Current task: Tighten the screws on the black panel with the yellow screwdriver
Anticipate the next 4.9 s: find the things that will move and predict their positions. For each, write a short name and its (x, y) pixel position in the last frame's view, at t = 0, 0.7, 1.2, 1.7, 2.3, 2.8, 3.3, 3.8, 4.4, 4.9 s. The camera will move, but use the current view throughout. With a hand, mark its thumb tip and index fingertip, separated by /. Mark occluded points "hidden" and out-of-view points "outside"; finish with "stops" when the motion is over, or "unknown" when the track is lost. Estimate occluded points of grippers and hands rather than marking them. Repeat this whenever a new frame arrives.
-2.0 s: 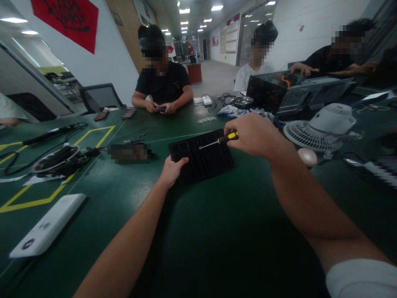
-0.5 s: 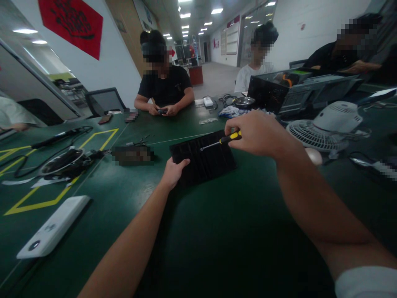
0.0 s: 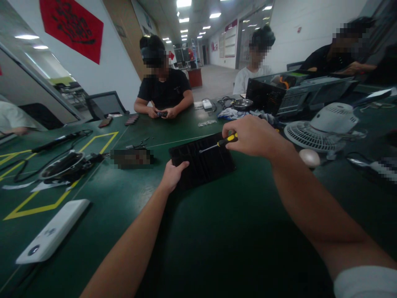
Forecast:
right hand: (230, 144)/(226, 140) (228, 145)/(222, 141) (222, 140)/(230, 147) (230, 138)/(223, 135) (229, 141)/(219, 140) (229, 141)/(220, 140) (227, 147)/(225, 146) (236, 142)/(230, 138) (233, 140)/(225, 136) (230, 141)/(221, 138)

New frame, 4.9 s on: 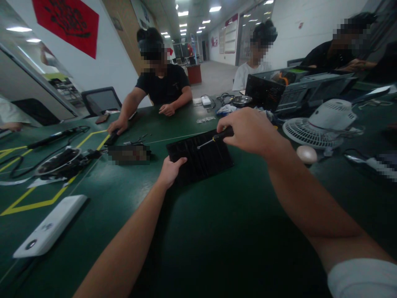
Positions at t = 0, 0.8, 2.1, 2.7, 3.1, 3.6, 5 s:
right hand: (227, 137)/(219, 134) (227, 138)/(221, 136) (224, 134)/(227, 135) (222, 137)/(223, 138) (221, 139)/(223, 140) (223, 134)/(223, 135) (223, 139)/(218, 136)

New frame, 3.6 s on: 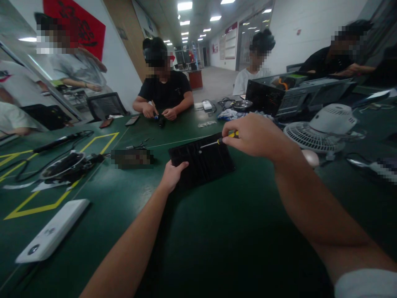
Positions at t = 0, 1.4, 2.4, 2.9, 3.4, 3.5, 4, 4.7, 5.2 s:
right hand: (225, 139)/(225, 139) (225, 144)/(220, 140) (234, 150)/(229, 143) (230, 142)/(225, 138) (229, 143)/(221, 139) (229, 143)/(222, 139) (226, 145)/(224, 142) (227, 140)/(231, 140) (230, 140)/(221, 138)

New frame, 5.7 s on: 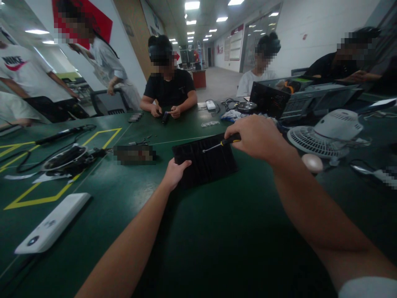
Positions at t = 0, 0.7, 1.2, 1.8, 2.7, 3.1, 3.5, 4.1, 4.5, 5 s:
right hand: (234, 141)/(226, 139) (230, 144)/(232, 142) (232, 143)/(232, 141) (230, 143)/(231, 141) (231, 143)/(232, 142) (229, 145)/(230, 142) (230, 144)/(231, 144) (228, 142)/(236, 147) (236, 144)/(233, 139) (237, 140)/(229, 136)

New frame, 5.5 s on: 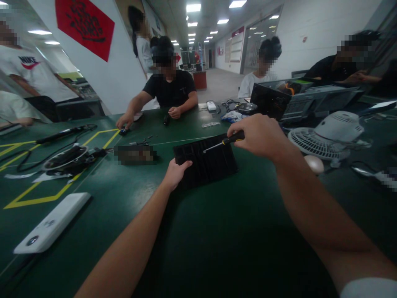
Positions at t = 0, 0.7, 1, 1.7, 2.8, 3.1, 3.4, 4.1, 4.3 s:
yellow and black screwdriver: (226, 142) (227, 143) (226, 143) (226, 144) (228, 147) (259, 97) (261, 148) (283, 136) (283, 136)
right hand: (237, 140)/(228, 137) (238, 142)/(231, 138) (236, 142)/(229, 138) (235, 145)/(232, 141) (229, 143)/(238, 148) (259, 105)/(257, 115) (260, 149)/(261, 150) (251, 147)/(253, 139) (239, 158)/(239, 149)

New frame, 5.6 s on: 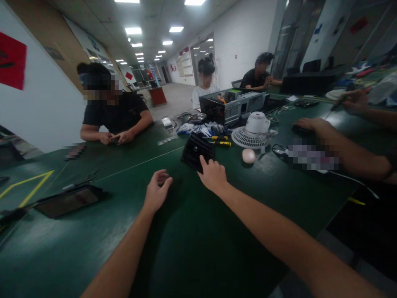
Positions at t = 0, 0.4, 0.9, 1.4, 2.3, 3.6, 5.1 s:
black ribbed plastic panel: (198, 153) (208, 150) (223, 155) (224, 142) (198, 155) (163, 198) (156, 193)
small black bracket: hidden (189, 167) (189, 167) (189, 167) hidden (162, 163) hidden
right hand: (197, 171)/(200, 156) (211, 167)/(209, 162) (224, 159)/(224, 154) (221, 158)/(222, 156) (202, 174)/(199, 172) (183, 170)/(181, 160) (168, 172)/(165, 183)

